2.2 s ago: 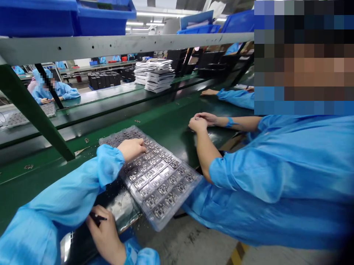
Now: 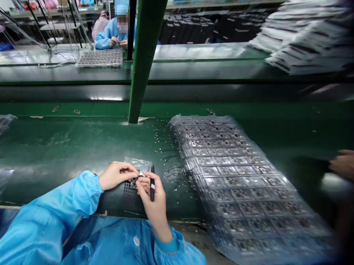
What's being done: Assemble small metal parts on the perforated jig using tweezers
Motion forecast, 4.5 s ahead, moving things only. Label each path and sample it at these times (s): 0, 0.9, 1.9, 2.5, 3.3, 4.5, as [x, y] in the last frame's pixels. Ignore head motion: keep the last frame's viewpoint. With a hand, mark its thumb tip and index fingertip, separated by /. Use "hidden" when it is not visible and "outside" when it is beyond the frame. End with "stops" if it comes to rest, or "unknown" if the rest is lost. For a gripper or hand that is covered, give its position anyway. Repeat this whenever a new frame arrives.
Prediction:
black tweezers: [152, 183] [152, 183] [153, 184] [165, 183] [162, 175] [161, 191]
small black and silver component: [138, 177] [138, 178] [138, 180] [134, 189] [134, 190] [134, 194]
left hand: [137, 174]/[138, 176] [136, 175]/[138, 177] [138, 179]/[136, 180] [137, 180]/[135, 183] [138, 180]/[135, 184] [139, 186]/[135, 190]
right hand: [138, 182]/[142, 175] [139, 182]/[143, 175] [139, 182]/[143, 177] [167, 181]/[158, 172] [155, 172]/[153, 174] [149, 185]/[154, 190]

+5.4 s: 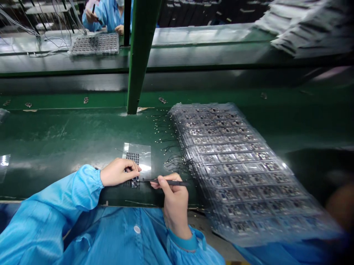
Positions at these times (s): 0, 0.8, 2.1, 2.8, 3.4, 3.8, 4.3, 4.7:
black tweezers: [165, 183] [162, 181] [162, 182] [162, 182] [163, 184] [160, 179] [155, 174] [156, 173]
right hand: [157, 175]/[160, 181] [151, 175]/[155, 180] [151, 175]/[155, 180] [151, 176]/[154, 181] [154, 177]/[158, 182] [153, 172]/[148, 169] [140, 177]/[145, 172] [141, 175]/[146, 172]

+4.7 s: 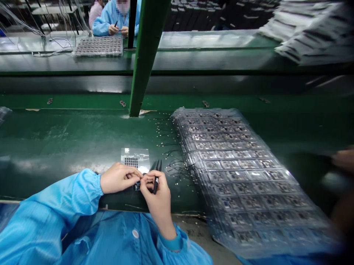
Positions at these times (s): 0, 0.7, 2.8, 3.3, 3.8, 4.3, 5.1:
black tweezers: [157, 177] [157, 177] [155, 181] [156, 183] [163, 184] [167, 186] [160, 180]
small black and silver component: [138, 185] [140, 184] [88, 93] stops
left hand: [139, 178]/[143, 179] [140, 179]/[143, 173] [135, 125]/[142, 125] [233, 130]/[234, 129] [232, 124]/[225, 127] [221, 135]/[221, 136] [139, 171]/[141, 169]
right hand: [142, 179]/[147, 176] [143, 179]/[147, 174] [146, 174]/[141, 179] [147, 179]/[144, 177] [150, 178]/[150, 177] [160, 176]/[149, 169] [143, 176]/[149, 174]

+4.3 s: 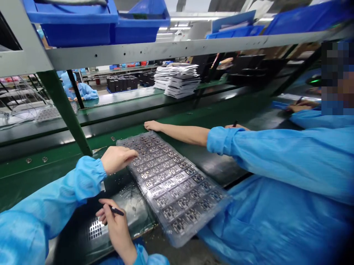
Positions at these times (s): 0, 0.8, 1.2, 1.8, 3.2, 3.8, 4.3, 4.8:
black tweezers: [114, 211] [113, 208] [109, 210] [109, 209] [116, 218] stops
small black and silver component: hidden [98, 208] [95, 215] [94, 217] [94, 235] stops
left hand: [132, 157]/[137, 157] [95, 208]/[98, 205] [95, 208]/[98, 208] [94, 210]/[97, 211] [96, 224]/[95, 229] [97, 224]/[95, 228] [98, 221]/[98, 225] [98, 219]/[98, 225]
right hand: [107, 203]/[99, 201] [99, 212]/[105, 206] [95, 215]/[101, 210] [98, 213]/[102, 208] [106, 217]/[113, 222] [106, 217]/[112, 223] [108, 214]/[112, 219] [107, 215]/[111, 220]

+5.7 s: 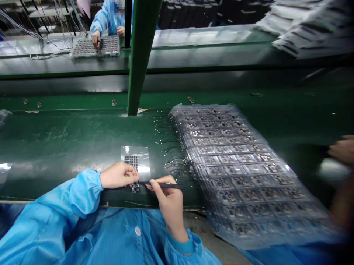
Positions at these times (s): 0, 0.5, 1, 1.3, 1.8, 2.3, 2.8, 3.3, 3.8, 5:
black tweezers: [161, 185] [161, 184] [164, 182] [156, 177] [156, 176] [156, 177] [158, 179] [153, 180] [151, 179] [153, 182]
small black and silver component: [135, 188] [136, 188] [135, 181] [137, 181] [139, 181] [138, 182] [117, 130] [93, 114] [72, 101] [72, 101]
left hand: [139, 179]/[137, 182] [138, 181]/[137, 182] [138, 173]/[136, 175] [139, 173]/[139, 175] [138, 175]/[142, 171] [138, 177]/[143, 172] [118, 125]/[117, 123] [116, 106]/[116, 102] [225, 118]/[225, 121] [226, 116]/[225, 118]
right hand: [151, 180]/[153, 185] [151, 179]/[154, 184] [160, 177]/[154, 172] [142, 177]/[145, 173] [142, 177]/[145, 173] [141, 178]/[144, 174] [156, 175]/[150, 166] [144, 174]/[139, 170] [140, 174]/[136, 173] [142, 179]/[135, 178]

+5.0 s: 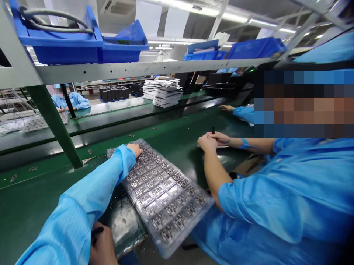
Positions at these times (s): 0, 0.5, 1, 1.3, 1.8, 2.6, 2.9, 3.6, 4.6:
black tweezers: [97, 232] [98, 230] [101, 232] [106, 220] [99, 218] [98, 220] [98, 220] [97, 221] [109, 222]
small black and silver component: hidden hidden hidden [88, 217] [82, 229] [81, 230] [81, 233] [81, 235] [82, 236]
left hand: [139, 152]/[141, 152] [136, 151]/[137, 153] [107, 175]/[114, 174] [79, 216]/[90, 213] [67, 214]/[74, 208] [81, 220]/[83, 221] [80, 224]/[82, 224] [80, 226]/[83, 228] [82, 224]/[82, 231]
right hand: [84, 234]/[78, 237] [87, 230]/[79, 229] [94, 223]/[89, 213] [94, 220]/[99, 204] [84, 225]/[93, 214] [83, 228]/[91, 217] [85, 225]/[91, 218] [84, 227]/[90, 220] [108, 217]/[104, 212]

